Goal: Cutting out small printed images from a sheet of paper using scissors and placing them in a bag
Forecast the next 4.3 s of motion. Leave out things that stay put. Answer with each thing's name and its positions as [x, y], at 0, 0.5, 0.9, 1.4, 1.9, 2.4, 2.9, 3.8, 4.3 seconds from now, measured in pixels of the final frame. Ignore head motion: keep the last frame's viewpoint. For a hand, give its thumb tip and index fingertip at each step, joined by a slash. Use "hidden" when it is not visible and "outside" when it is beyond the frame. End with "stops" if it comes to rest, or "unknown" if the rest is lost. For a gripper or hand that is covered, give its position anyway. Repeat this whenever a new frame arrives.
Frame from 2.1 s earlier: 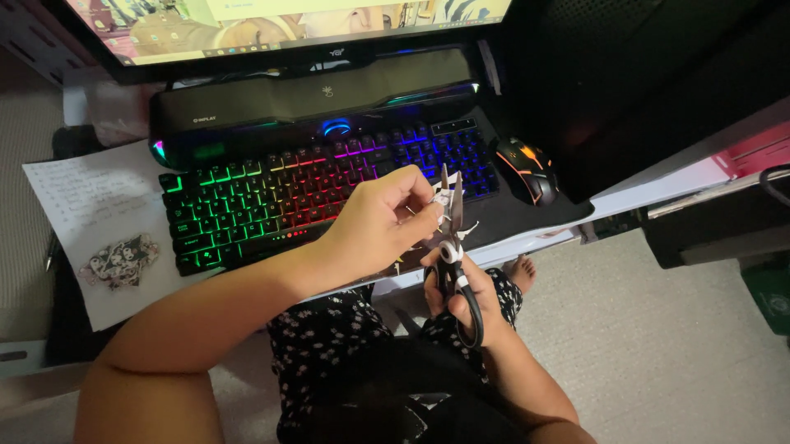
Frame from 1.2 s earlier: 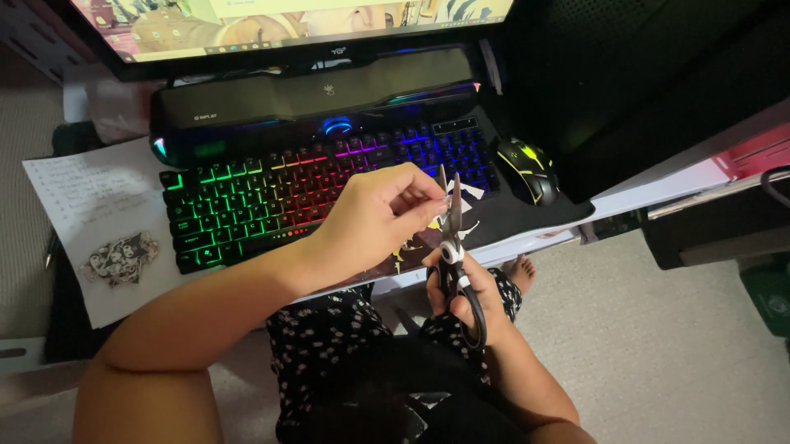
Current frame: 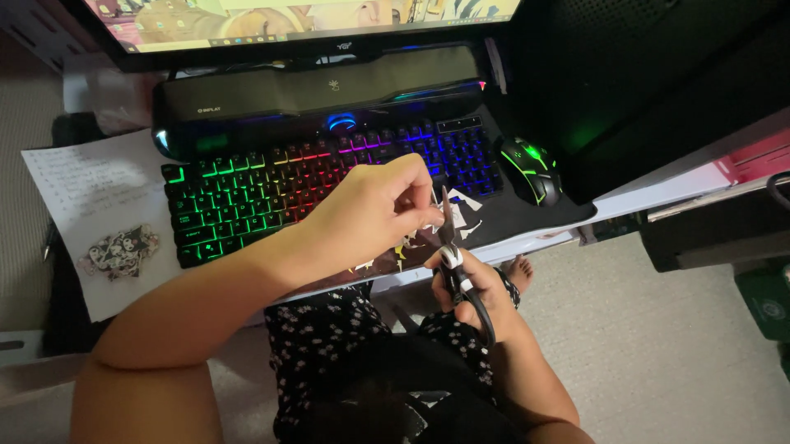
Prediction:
black and white scissors: [451, 257] [449, 258] [447, 258] [455, 254] [467, 247] [465, 246] [461, 251] stops
small printed paper cutout: [438, 213] [437, 214] [437, 211] [446, 206] [460, 210] [460, 210] [453, 211] [451, 221] [450, 222]
left hand: [432, 218]/[421, 208] [434, 219]/[419, 204] [435, 219]/[417, 205] [445, 217]/[439, 192] [453, 224]/[454, 205] [452, 223]/[454, 205] [446, 205]/[447, 204] [446, 212]/[440, 215] [448, 212]/[439, 216]
right hand: [461, 322]/[432, 269] [459, 323]/[429, 272] [456, 321]/[427, 271] [462, 319]/[431, 265] [478, 310]/[437, 252] [475, 303]/[435, 242] [468, 310]/[435, 261] [466, 317]/[432, 264] [467, 317]/[432, 265]

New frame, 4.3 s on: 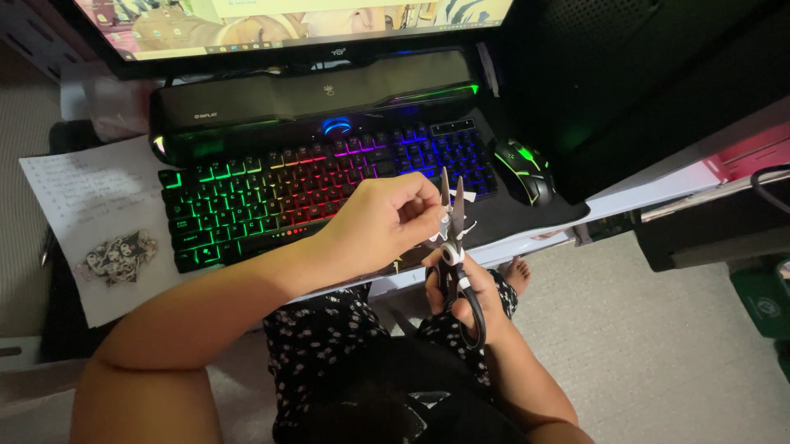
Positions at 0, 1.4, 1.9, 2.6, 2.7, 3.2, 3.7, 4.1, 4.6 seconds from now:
small printed paper cutout: [443, 223] [459, 231] [453, 229] [445, 226] stops
left hand: [441, 213]/[433, 217] [448, 229]/[445, 237] [448, 229]/[442, 238] [437, 216]/[431, 225] [436, 216]/[430, 225] [440, 220]/[429, 225] [440, 221]/[427, 225] stops

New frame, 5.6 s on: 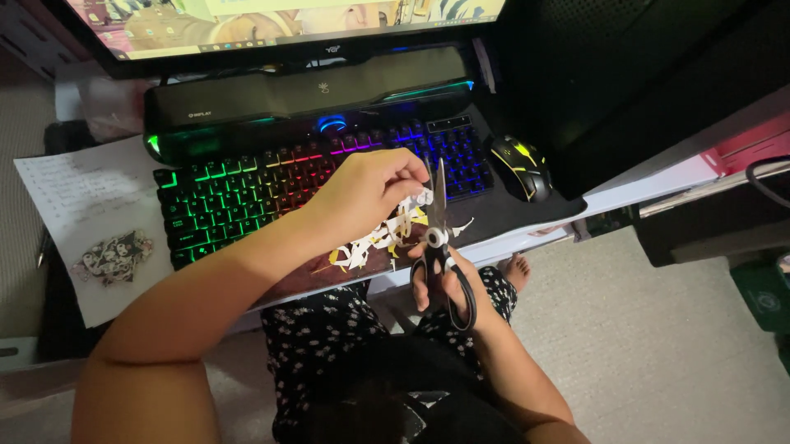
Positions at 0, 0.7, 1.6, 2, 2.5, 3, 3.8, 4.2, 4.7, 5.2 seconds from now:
black and white scissors: [436, 238] [496, 212] [522, 227] [517, 229] [507, 217] [433, 250] stops
small printed paper cutout: [422, 199] [423, 235] [435, 233] [432, 229] [437, 221] [441, 196] [439, 202] [442, 195] [444, 200] [444, 201]
left hand: [421, 185]/[425, 180] [436, 219]/[436, 208] [409, 237]/[435, 232] [418, 237]/[428, 221] [428, 212]/[436, 207] [434, 197]/[427, 175] [433, 198]/[435, 187] [430, 194]/[423, 171] [434, 201]/[413, 186] [435, 204]/[410, 196]
right hand: [451, 275]/[412, 253] [430, 239]/[461, 205] [447, 236]/[492, 212] [441, 238]/[487, 213] [447, 244]/[474, 208] [426, 328]/[405, 250] [433, 313]/[407, 250] [434, 318]/[407, 246] stops

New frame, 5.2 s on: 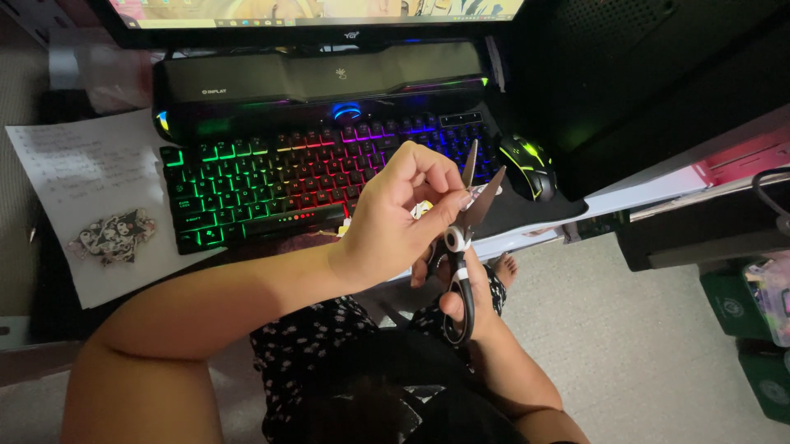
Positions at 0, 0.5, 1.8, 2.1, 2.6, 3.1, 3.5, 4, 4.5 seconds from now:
black and white scissors: [456, 239] [455, 239] [457, 244] [457, 243] [458, 243] [456, 243] [451, 234] [447, 226] [510, 213]
small printed paper cutout: [474, 195] [473, 196] [475, 188] [474, 190] [468, 201] [465, 202] [456, 197] [457, 182] [467, 173]
left hand: [464, 197]/[441, 188] [465, 196]/[440, 192] [459, 190]/[437, 179] [464, 192]/[451, 172] [463, 196]/[460, 176] [461, 198]/[458, 172] [456, 184]/[448, 163] [448, 176]/[433, 160] [452, 172]/[441, 156]
right hand: [447, 307]/[427, 235] [451, 307]/[428, 233] [459, 307]/[425, 238] [461, 308]/[425, 241] [461, 308]/[425, 243] [453, 310]/[426, 246] [448, 295]/[421, 238] [468, 272]/[415, 236] [459, 252]/[469, 210]

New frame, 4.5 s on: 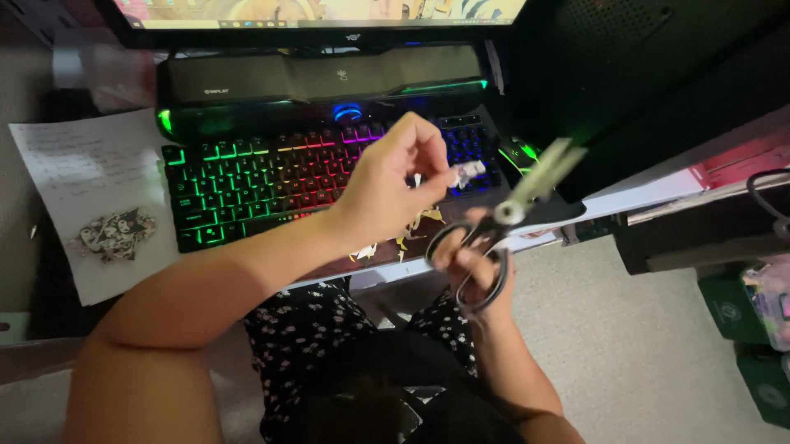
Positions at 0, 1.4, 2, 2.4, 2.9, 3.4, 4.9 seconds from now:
black and white scissors: [509, 213] [547, 206] [550, 207] [556, 214] [558, 218] [554, 215] [530, 181]
small printed paper cutout: [467, 173] [480, 218] [478, 222] [479, 218] [481, 222] [484, 229] [455, 203]
left hand: [452, 172]/[441, 156] [468, 218]/[472, 182] [466, 213]/[476, 191] [465, 211]/[475, 186] [468, 220]/[479, 197] [468, 226]/[486, 194] [442, 191]/[454, 171]
right hand: [458, 251]/[468, 210] [468, 226]/[508, 195] [471, 226]/[513, 194] [476, 231]/[518, 200] [475, 225]/[523, 198] [471, 224]/[521, 202] [457, 206]/[503, 178]

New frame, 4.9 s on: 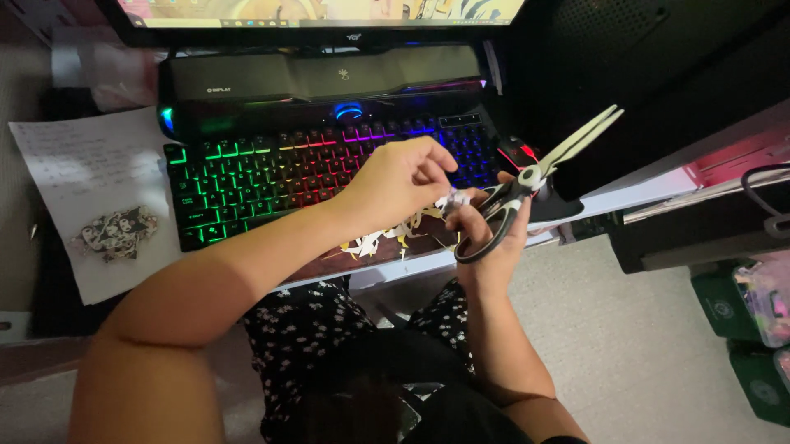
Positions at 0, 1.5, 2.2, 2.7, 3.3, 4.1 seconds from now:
black and white scissors: [530, 179] [480, 226] [460, 240] stops
small printed paper cutout: [456, 201] [462, 180] [466, 188] [467, 190] stops
left hand: [443, 189]/[455, 170] [459, 184]/[466, 167] [459, 192]/[459, 172] [460, 192]/[462, 174] [463, 194]/[464, 175] [469, 195]/[469, 180]
right hand: [457, 204]/[503, 177] [460, 281]/[449, 223] [450, 304]/[434, 238] [452, 306]/[433, 241] [453, 309]/[432, 245] [464, 308]/[432, 241]

